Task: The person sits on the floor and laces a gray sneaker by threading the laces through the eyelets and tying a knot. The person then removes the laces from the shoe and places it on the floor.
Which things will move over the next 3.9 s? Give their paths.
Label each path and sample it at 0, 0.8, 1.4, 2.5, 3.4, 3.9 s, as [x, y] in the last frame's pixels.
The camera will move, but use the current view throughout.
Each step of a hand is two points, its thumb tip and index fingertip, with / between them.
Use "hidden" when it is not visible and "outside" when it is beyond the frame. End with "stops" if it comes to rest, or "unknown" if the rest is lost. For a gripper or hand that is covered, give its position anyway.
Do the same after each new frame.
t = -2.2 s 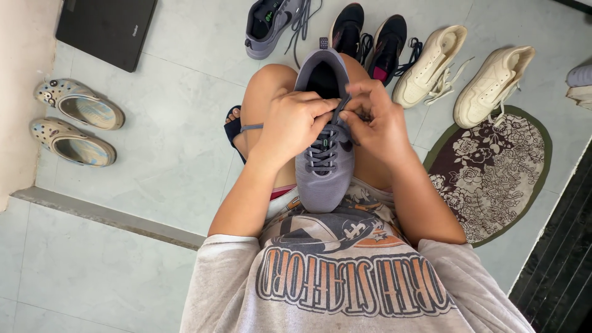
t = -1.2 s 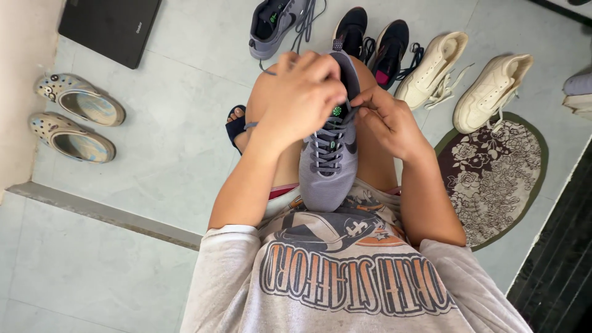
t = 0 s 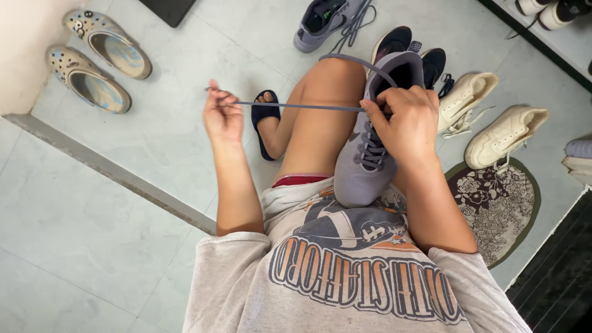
gray sneaker: [376, 132] [351, 124] [351, 120] [374, 128] [390, 140] [396, 140]
gray shoelace: [342, 109] [371, 122] [372, 119] [377, 119] [382, 122] [383, 125]
left hand: [211, 89]/[212, 81] [363, 114]/[361, 113] [359, 103]/[354, 108] [367, 96]/[353, 105] [365, 124]/[357, 102] [381, 142]/[364, 102]
right hand: [364, 104]/[380, 107] [379, 99]/[383, 99] [377, 107]/[376, 96] [521, 80]/[540, 58] [402, 100]/[407, 93] [425, 92]/[431, 78]

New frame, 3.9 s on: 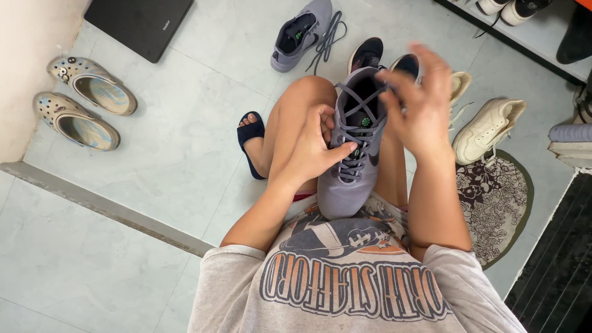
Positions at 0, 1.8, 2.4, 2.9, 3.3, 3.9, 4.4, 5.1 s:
gray sneaker: [353, 143] [283, 23] [226, 35] [239, 36] [232, 45] stops
gray sneaker: [301, 35] [301, 35] [297, 45] [304, 57] [300, 50] [268, 34] [317, 72] [332, 95]
gray shoelace: [327, 41] [327, 41] [327, 41] [327, 41] [311, 55] [333, 51] hidden hidden
gray shoelace: [354, 131] outside [223, 28] [234, 31] [226, 30] stops
left hand: [354, 147]/[333, 112] outside [231, 74]/[212, 58] [249, 67]/[239, 50] [279, 86]/[280, 81] [214, 64]/[222, 52] [275, 15]/outside [332, 141]/[285, 85]
right hand: [385, 97]/[387, 83] [304, 39]/[300, 29] [263, 72]/[272, 64] [311, 83]/[318, 80] [314, 84]/[315, 75] [347, 31]/[339, 28] [347, 83]/[320, 71] [349, 120]/[358, 94]

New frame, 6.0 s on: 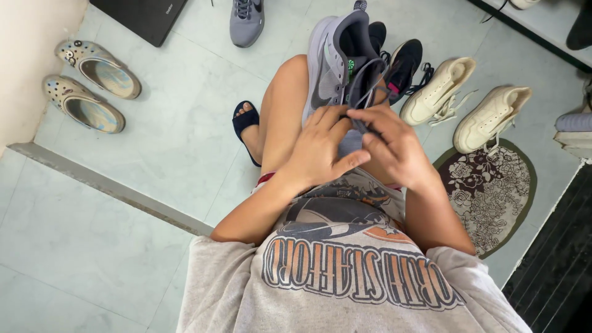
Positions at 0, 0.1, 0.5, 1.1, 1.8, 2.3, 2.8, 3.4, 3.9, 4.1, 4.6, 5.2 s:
gray sneaker: [340, 79] [340, 84] [335, 90] [345, 93] [345, 93] [345, 93] [345, 93] [345, 93] [342, 98] stops
gray shoelace: [370, 93] [371, 89] [379, 95] [354, 126] [286, 126] [341, 135] [328, 124] [382, 129] [397, 121] [397, 118] [360, 126] [351, 131]
left hand: [364, 158]/[350, 126] [362, 164]/[350, 129] [360, 70]/[356, 56] [340, 116]/[347, 120] [230, 85]/[225, 87] [350, 149]/[362, 155] [161, 107]/[171, 108] [404, 174]/[396, 170] [343, 131]/[349, 128] [345, 132]/[351, 127] [345, 128]/[350, 128] [345, 127]/[344, 127]
right hand: [373, 136]/[361, 113] [379, 127]/[370, 106] [395, 120]/[409, 103] [372, 134]/[380, 126] [373, 148]/[378, 137] [377, 164]/[378, 160] [485, 125]/[484, 125] [405, 153]/[399, 152] [398, 138]/[401, 134] [368, 136]/[371, 132] [360, 131]/[363, 130] [351, 135]/[356, 131]

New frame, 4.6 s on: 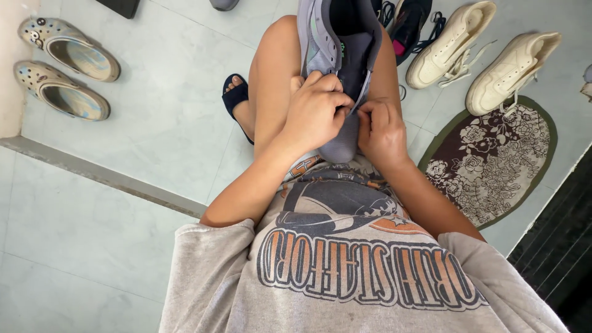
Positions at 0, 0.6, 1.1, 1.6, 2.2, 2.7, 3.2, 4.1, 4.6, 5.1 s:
gray shoelace: [361, 108] [351, 113] [354, 104] [292, 63] [348, 94] [371, 108] [264, 94] [335, 128] [366, 145] [360, 124]
left hand: [344, 109]/[350, 108] [345, 108]/[344, 108] [342, 100]/[343, 100] outside [310, 52]/[307, 45] [383, 172]/[388, 162] [48, 111]/[79, 120] [299, 151]/[298, 139] [304, 156]/[309, 146] [329, 141]/[338, 124]
right hand: [362, 110]/[365, 110] [352, 115]/[357, 111] [364, 105]/[360, 94] [371, 111]/[364, 100] [375, 120]/[385, 102] [428, 109]/[434, 93] [437, 79]/[448, 64] [405, 137]/[397, 150] [501, 98]/[502, 100] [327, 156]/[328, 153]

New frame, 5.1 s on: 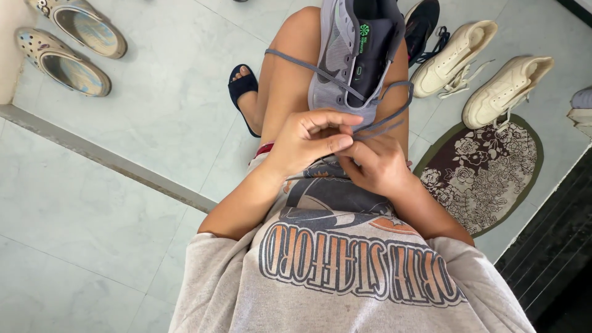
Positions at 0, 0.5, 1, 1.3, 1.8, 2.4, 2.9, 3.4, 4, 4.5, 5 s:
gray shoelace: [379, 123] [373, 129] [377, 126] [350, 101] [344, 102] [335, 101] [337, 100] [346, 98] [366, 127] [349, 122] [376, 109]
left hand: [347, 137]/[357, 121] [331, 128]/[339, 118] [328, 129]/[333, 112] [326, 122]/[330, 114] [330, 114]/[327, 110] [329, 117]/[331, 111] [328, 116]/[326, 115] [334, 114]/[357, 91] [336, 118]/[345, 110] [334, 108]/[348, 102] [335, 107]/[349, 104]
right hand: [340, 152]/[343, 149] [331, 172]/[326, 168] [329, 153]/[332, 148] [354, 116]/[356, 111] [353, 111]/[353, 103] [348, 112]/[344, 105] [350, 109]/[346, 104] [352, 111]/[355, 102] [557, 63]/[550, 63] [379, 105]/[380, 100] [415, 106]/[417, 93]

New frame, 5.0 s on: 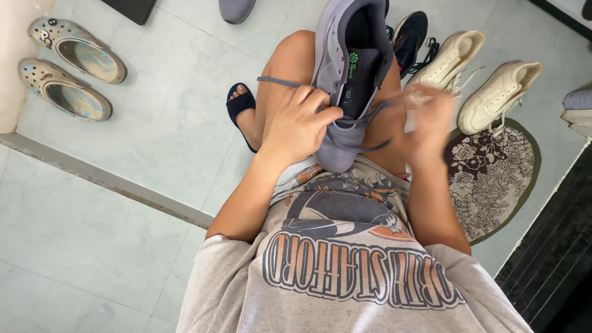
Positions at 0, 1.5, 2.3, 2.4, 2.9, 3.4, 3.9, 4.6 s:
gray sneaker: [350, 81] [353, 88] [360, 91] [356, 95] [349, 84] outside [301, 6] [294, 37]
gray shoelace: [365, 120] [365, 110] [383, 76] [383, 62] [367, 14] outside [318, 3] outside
left hand: [325, 121]/[337, 117] [332, 110]/[337, 96] [372, 110]/[360, 96] [386, 128]/[380, 100] [376, 46]/[363, 42] outside [312, 7]/outside outside
right hand: [403, 115]/[403, 103] [378, 107]/[385, 99] [398, 71]/[412, 58] [406, 60]/[418, 42] [385, 19]/[391, 1] outside [318, 3]/outside outside

